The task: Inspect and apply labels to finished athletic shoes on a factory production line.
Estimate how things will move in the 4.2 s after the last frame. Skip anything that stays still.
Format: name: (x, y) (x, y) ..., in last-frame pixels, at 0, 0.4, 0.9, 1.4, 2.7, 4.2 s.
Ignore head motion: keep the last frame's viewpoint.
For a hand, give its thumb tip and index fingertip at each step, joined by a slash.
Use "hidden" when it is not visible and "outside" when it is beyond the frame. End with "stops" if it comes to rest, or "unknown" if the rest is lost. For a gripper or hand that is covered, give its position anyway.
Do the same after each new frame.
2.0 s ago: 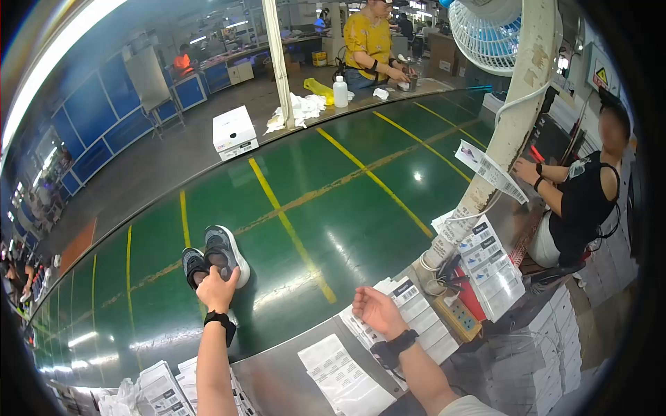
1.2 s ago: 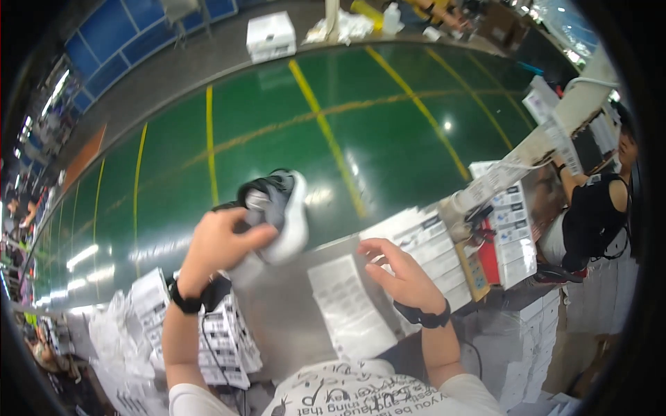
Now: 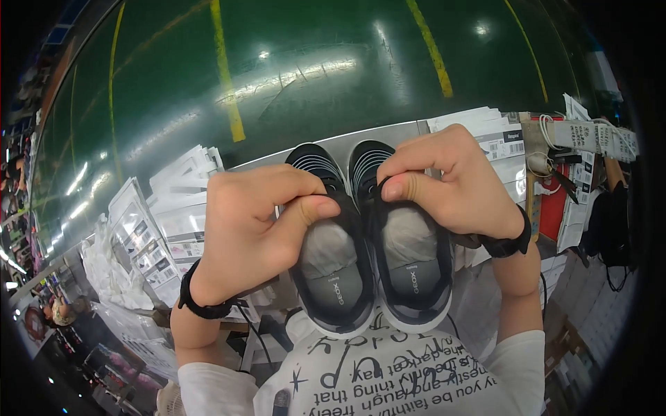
black and grey sneaker with white sole (left shoe): (329, 244) (330, 240) (313, 222) (183, 242) (115, 280) (115, 280)
black and grey sneaker with white sole (right shoe): (404, 239) (405, 233) (381, 218) (411, 264) (154, 298) (154, 298)
left hand: (323, 201)/(315, 198) (324, 188)/(317, 190) (317, 268)/(338, 226) (198, 309)/(137, 246) (140, 346)/(127, 337) (152, 344)/(141, 341)
right hand: (392, 184)/(387, 182) (391, 175)/(389, 179) (412, 260)/(399, 215) (434, 248)/(438, 152) (133, 206)/(113, 193) (152, 334)/(148, 332)

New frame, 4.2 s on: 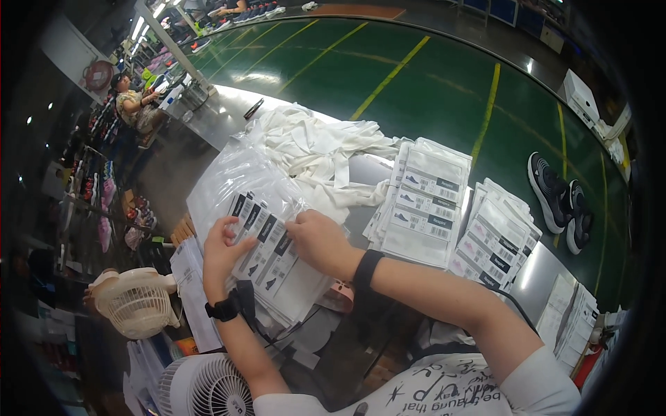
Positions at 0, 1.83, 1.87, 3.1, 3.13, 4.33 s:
white barcode shoe label: (277, 262) (277, 262) (277, 262) (277, 262) (277, 262) (255, 273)
left hand: (253, 243)/(238, 224) (262, 238)/(242, 219) (263, 238)/(242, 219) (263, 237)/(243, 218) (263, 237)/(243, 218) (261, 288)/(255, 281)
right hand: (298, 240)/(294, 233) (307, 241)/(298, 224) (307, 240)/(298, 223) (304, 242)/(301, 231) (304, 242)/(301, 231) (268, 288)/(264, 277)

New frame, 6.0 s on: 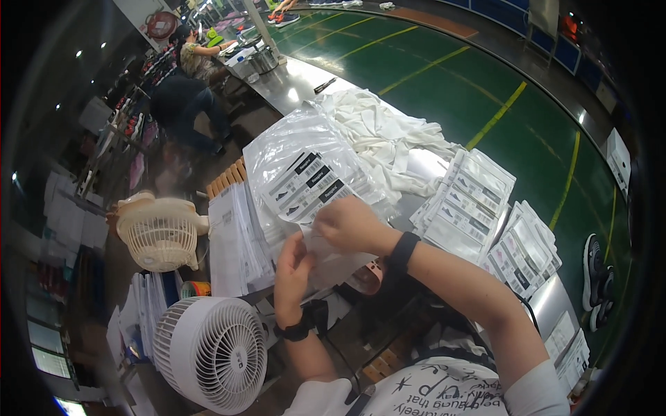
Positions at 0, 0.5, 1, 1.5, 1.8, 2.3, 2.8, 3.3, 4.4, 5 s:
white barcode shoe label: (314, 223) (393, 148) (558, 295) hidden hidden hidden hidden hidden hidden hidden
left hand: (311, 254)/(305, 234) (312, 255)/(288, 235) (506, 297)/(497, 244) (590, 330)/(608, 315) (592, 331)/(605, 323) (562, 334)/(572, 323) (554, 330)/(559, 332) (555, 328)/(560, 327) (596, 298)/(596, 299) unknown
right hand: (323, 228)/(327, 230) (416, 134)/(403, 138) (483, 310)/(496, 287) unknown

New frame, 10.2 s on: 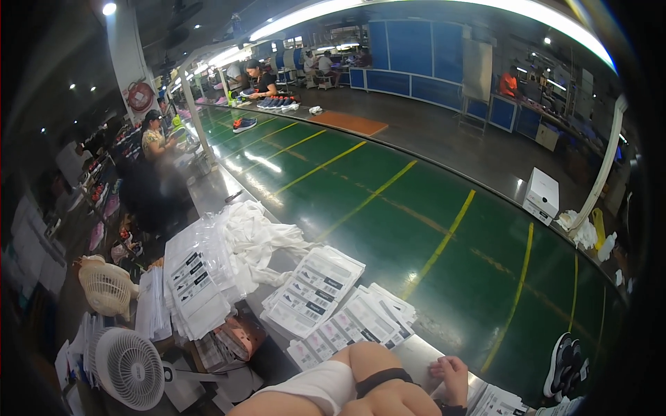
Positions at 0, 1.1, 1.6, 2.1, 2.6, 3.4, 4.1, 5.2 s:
left hand: outside outside outside (493, 366)/(486, 361) outside (476, 353)/(476, 365) (474, 356)/(474, 365) (471, 356)/(473, 366)
right hand: (445, 359)/(439, 362) (442, 360)/(436, 363) (441, 360)/(435, 362) (439, 361)/(436, 360) (440, 361)/(434, 361) (457, 365)/(455, 359) stops

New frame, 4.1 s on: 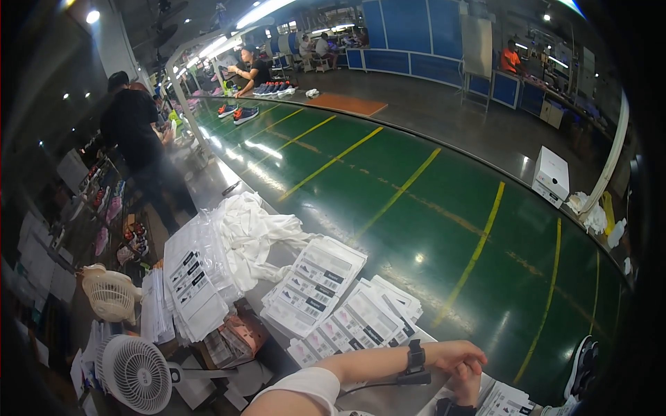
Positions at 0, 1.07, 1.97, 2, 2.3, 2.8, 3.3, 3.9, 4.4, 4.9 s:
left hand: (482, 353)/(483, 362) (480, 352)/(482, 363) (467, 351)/(469, 360) (467, 350)/(469, 360) (465, 349)/(468, 359) (466, 350)/(467, 361) stops
right hand: (464, 361)/(462, 355) (463, 361)/(462, 353) (455, 356)/(446, 364) (457, 355)/(447, 362) (460, 352)/(447, 354) (453, 355)/(445, 363) (454, 352)/(445, 350) (444, 352)/(445, 360) stops

